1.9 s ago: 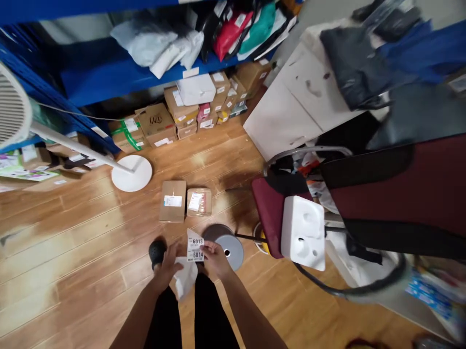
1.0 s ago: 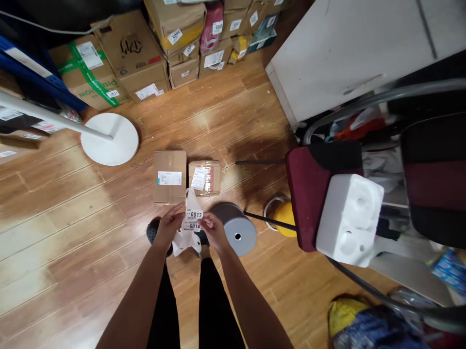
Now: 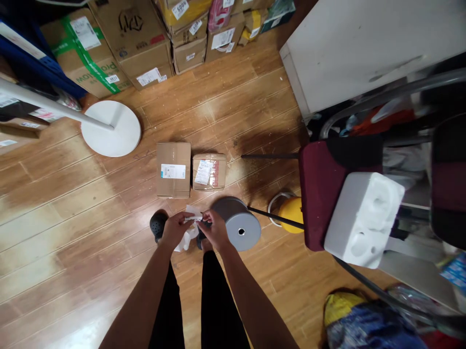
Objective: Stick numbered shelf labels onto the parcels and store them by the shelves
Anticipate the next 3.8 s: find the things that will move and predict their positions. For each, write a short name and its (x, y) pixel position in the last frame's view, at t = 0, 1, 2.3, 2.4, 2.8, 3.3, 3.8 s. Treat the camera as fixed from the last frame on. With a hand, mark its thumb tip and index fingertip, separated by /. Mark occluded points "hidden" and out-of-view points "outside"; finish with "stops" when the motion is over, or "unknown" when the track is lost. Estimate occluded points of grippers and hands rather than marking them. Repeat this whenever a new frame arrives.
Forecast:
white strip of numbered labels: (190, 227) (186, 229) (188, 232) (186, 229) (177, 222) (173, 225) (171, 228)
white label numbered 6014: (194, 224) (189, 225) (197, 229) (193, 226) (184, 218) (174, 221) (173, 221)
white label numbered 6022: hidden hidden (198, 237) (195, 234) (186, 225) (178, 228) (175, 230)
left hand: (195, 220)/(194, 216) (185, 214)/(187, 218) (192, 236)/(188, 243) (190, 233)/(185, 240) (181, 226)/(176, 234) (174, 225)/(176, 227) (168, 221)/(173, 228)
right hand: (197, 222)/(201, 218) (194, 209)/(191, 209) (210, 191)/(213, 193) (211, 191)/(214, 194) (188, 216)/(187, 211) (174, 220)/(175, 219) (175, 218)/(175, 218)

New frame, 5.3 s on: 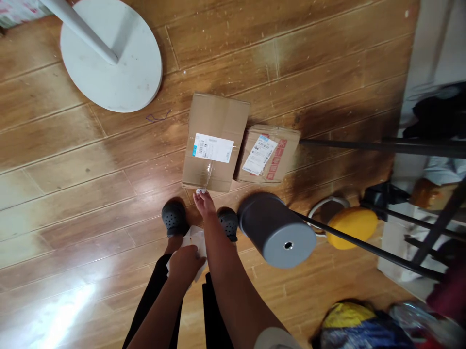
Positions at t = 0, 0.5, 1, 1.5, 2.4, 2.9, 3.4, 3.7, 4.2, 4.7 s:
white strip of numbered labels: (194, 241) (193, 240) hidden hidden hidden hidden hidden outside outside outside
right hand: (199, 193)/(203, 194) (206, 184)/(201, 189) unknown

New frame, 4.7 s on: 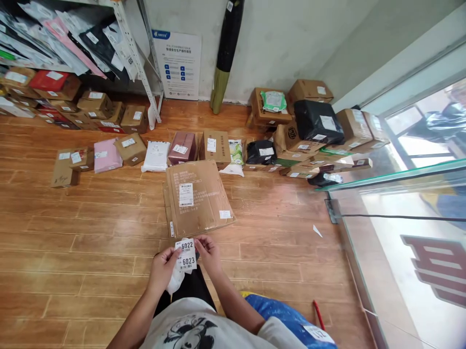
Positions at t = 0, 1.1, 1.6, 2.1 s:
white strip of numbered labels: (183, 261) (178, 273) (172, 277) hidden
white label numbered 6022: (186, 246) (181, 259) (202, 225) (208, 222)
left hand: (182, 247)/(182, 255) (182, 263)/(178, 263) (172, 267)/(171, 272) unknown
right hand: (195, 239)/(195, 240) (184, 255)/(190, 257) (203, 222)/(207, 226) (207, 218)/(213, 220)

